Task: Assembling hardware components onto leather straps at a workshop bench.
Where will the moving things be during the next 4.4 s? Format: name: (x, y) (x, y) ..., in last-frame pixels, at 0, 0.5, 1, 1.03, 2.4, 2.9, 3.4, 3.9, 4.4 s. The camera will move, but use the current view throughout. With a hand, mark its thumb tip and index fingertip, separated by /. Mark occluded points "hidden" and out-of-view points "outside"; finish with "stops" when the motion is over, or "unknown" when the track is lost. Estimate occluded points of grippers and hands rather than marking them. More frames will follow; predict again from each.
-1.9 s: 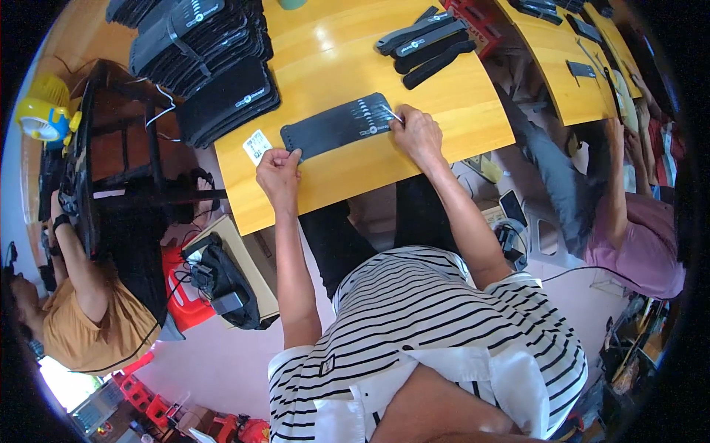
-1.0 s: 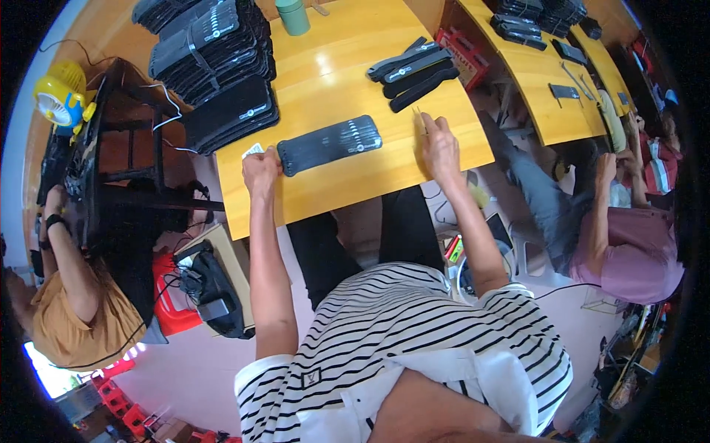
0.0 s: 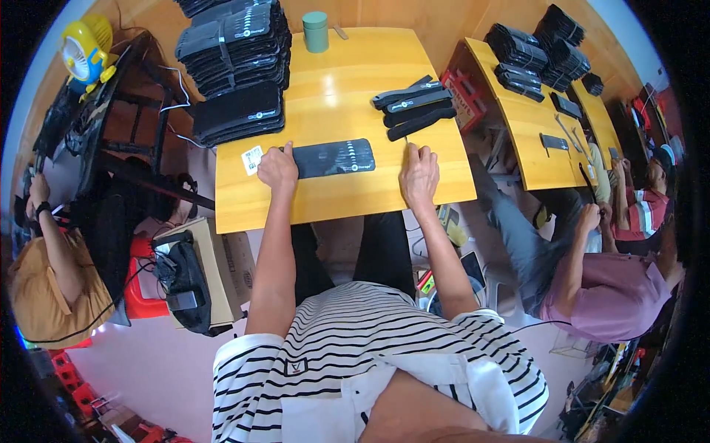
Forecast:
flat panel of joined black straps: (330, 158) (336, 151) (270, 158) (273, 161) (319, 185) (320, 174) (293, 183) (236, 105) (242, 110)
yellow-handled awl: (410, 148) (408, 151) (406, 154) (408, 159) (414, 166) stops
left hand: (288, 144)/(279, 157) (314, 126)/(309, 139) (196, 159)/(205, 179) (199, 164)/(207, 182) (343, 228)/(300, 169) (266, 208)/(249, 190) (239, 196)/(242, 191) (195, 119)/(193, 118) (206, 120)/(197, 117)
right hand: (413, 160)/(413, 148) (413, 160)/(414, 146) (408, 161)/(415, 148) (406, 161)/(416, 148) (359, 157)/(359, 166) (397, 145)/(379, 162) (351, 150)/(339, 164) (276, 77)/(283, 84) (278, 90)/(288, 87)

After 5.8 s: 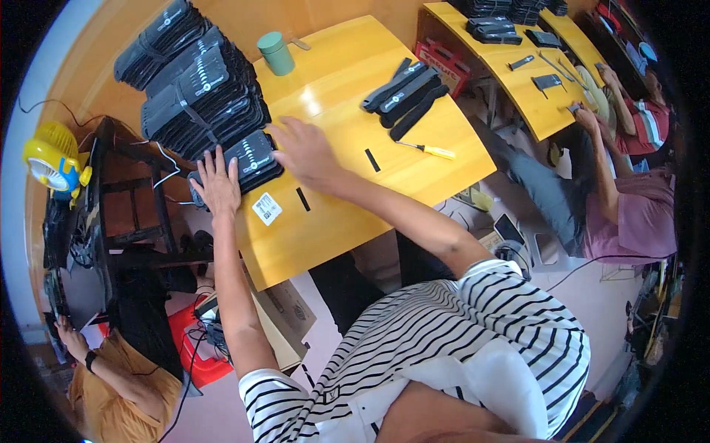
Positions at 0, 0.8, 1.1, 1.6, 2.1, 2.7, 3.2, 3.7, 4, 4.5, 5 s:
yellow-handled awl: (429, 150) (435, 141) (423, 117) (403, 113) (392, 119) (388, 120) (387, 121) (386, 123) (391, 118) (395, 87) (393, 159)
bundle of black straps: (393, 86) (393, 86) (401, 82) (382, 83) (388, 81) (393, 81) (390, 81) (386, 80) (353, 32) (327, 165) (377, 206)
left hand: (235, 159)/(217, 146) (364, 98)/(359, 80) (379, 100)/(371, 95) (374, 99)/(373, 106) (371, 99)/(374, 104) (372, 99)/(373, 103) (369, 98)/(370, 103) (362, 86)/(357, 98) (339, 47)/(340, 61) (333, 196)/(339, 189) (389, 251)/(378, 239)
right hand: (285, 150)/(283, 125) (434, 148)/(432, 137) (420, 117)/(421, 109) (398, 113)/(397, 98) (388, 121)/(385, 99) (386, 121)/(385, 106) (384, 122)/(385, 108) (384, 125)/(385, 112) (384, 121)/(387, 108) (388, 89)/(392, 81) (369, 174)/(372, 172)

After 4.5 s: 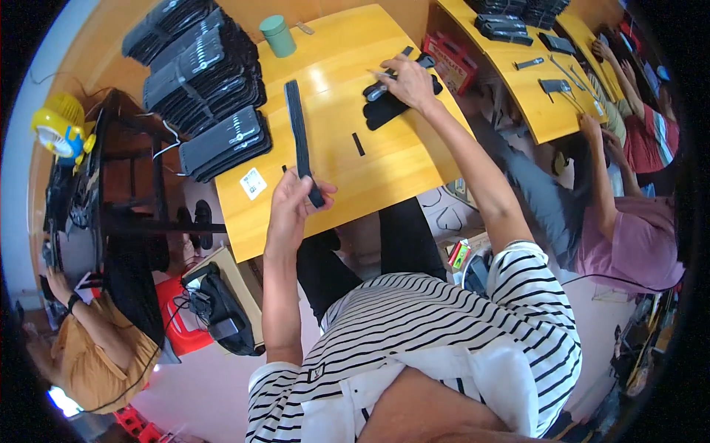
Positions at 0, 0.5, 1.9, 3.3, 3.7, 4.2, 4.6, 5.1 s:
yellow-handled awl: (384, 74) (366, 140) (368, 218) (314, 237) (309, 244) (305, 245) (302, 246) hidden
bundle of black straps: (301, 144) (349, 188) (291, 226) (236, 244) (233, 245) (229, 247) (229, 251) (226, 266)
left hand: (306, 174)/(314, 169) (361, 236)/(353, 223) (323, 235)/(330, 227) (267, 242)/(265, 229) (271, 242)/(262, 230) (271, 241)/(260, 230) (271, 243)/(261, 233) (279, 240)/(260, 236)
right hand: (379, 76)/(384, 69) (343, 156)/(348, 154) (354, 224)/(347, 218) (324, 240)/(313, 232) (317, 248)/(295, 236) (315, 246)/(292, 235) stops

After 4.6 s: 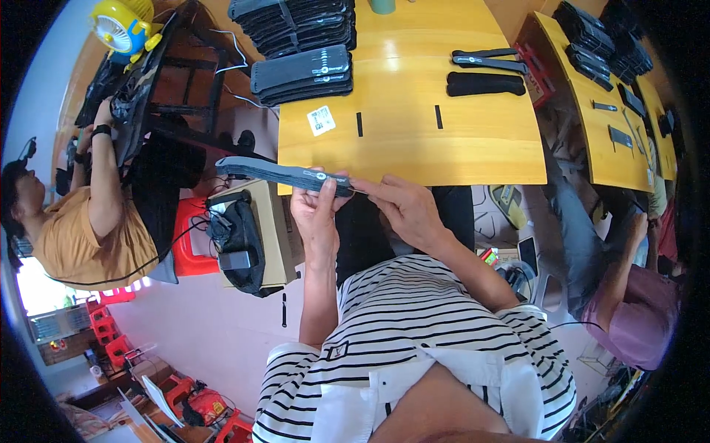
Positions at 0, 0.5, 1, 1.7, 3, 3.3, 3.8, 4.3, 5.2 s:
yellow-handled awl: (362, 193) hidden hidden hidden (397, 199) (429, 198) (428, 208) hidden hidden
bundle of black straps: (284, 175) (276, 190) (290, 218) (307, 158) (342, 164) (347, 162) (375, 171) (386, 184) (397, 183)
left hand: (329, 181)/(321, 169) (339, 181)/(320, 170) (350, 186)/(333, 176) (346, 177)/(342, 164) (376, 189)/(377, 177) (382, 187)/(380, 178) (403, 209)/(404, 198) (411, 222)/(414, 207) (418, 223)/(423, 207)
right hand: (377, 198)/(359, 181) (371, 195)/(356, 176) (374, 197)/(362, 171) (390, 190)/(372, 171) (399, 198)/(386, 184) (406, 199)/(400, 188) (407, 217)/(408, 214) (418, 221)/(422, 216) (425, 220)/(428, 217)

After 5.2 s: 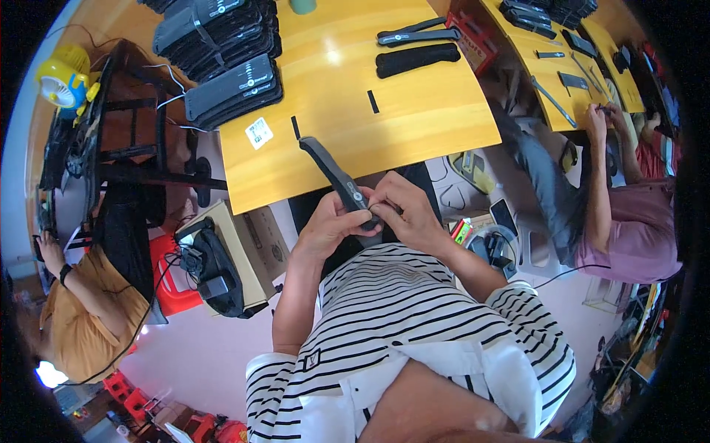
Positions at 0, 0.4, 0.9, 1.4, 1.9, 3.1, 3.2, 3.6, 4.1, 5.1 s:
yellow-handled awl: hidden hidden hidden (448, 106) (407, 182) (505, 147) (498, 154) (470, 164) (416, 165) (393, 99)
bundle of black straps: (338, 178) (347, 187) (360, 168) (403, 181) (355, 168) (247, 179) (251, 177) (252, 176) (246, 172) (246, 172)
single black strap with logo: hidden hidden (381, 188) (419, 140) (378, 188) (465, 148) (451, 157) (434, 166) (365, 176) (325, 121)
left hand: (369, 213)/(373, 196) (377, 217)/(379, 202) (377, 199)/(387, 193) (403, 231)/(412, 225) (386, 176)/(388, 154) (244, 170)/(251, 171) (249, 166)/(254, 170) (249, 167)/(233, 165) (365, 184)/(369, 189) (286, 131)/(288, 133)
right hand: (376, 208)/(378, 205) (378, 191)/(379, 187) (378, 194)/(377, 191) (423, 101)/(422, 109) (384, 163)/(382, 174) (504, 110)/(493, 97) (494, 115)/(481, 102) (454, 133)/(441, 124) (390, 154)/(384, 148) (372, 107)/(378, 111)

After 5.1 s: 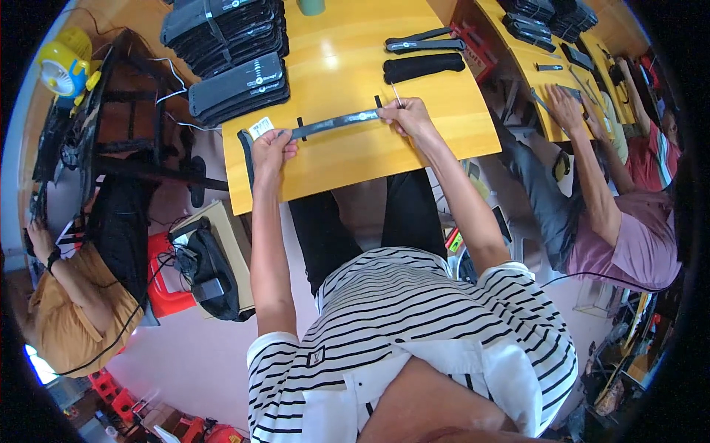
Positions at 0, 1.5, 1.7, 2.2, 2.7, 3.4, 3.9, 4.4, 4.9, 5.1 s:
yellow-handled awl: (399, 105) (389, 91) (390, 91) (388, 90) (428, 153) (340, 202) (337, 200) (333, 199) (337, 199) (342, 198)
bundle of black straps: (248, 161) (248, 161) (248, 161) (248, 161) (250, 169) (279, 168) (250, 178) (253, 180) (258, 180) (266, 178)
left hand: (291, 132)/(292, 134) (295, 117)/(289, 122) (295, 117)/(289, 122) (291, 120)/(281, 120) (255, 166)/(238, 168) (290, 163)/(286, 160) (282, 178)/(282, 168) (287, 181)/(281, 168) stops
right hand: (379, 112)/(384, 116) (379, 98)/(385, 100) (378, 97)/(387, 101) (377, 95)/(384, 100) (414, 155)/(415, 161) (319, 206)/(320, 183) (348, 187)/(327, 171) (338, 204)/(314, 171) (343, 203)/(318, 176) (342, 207)/(318, 176)

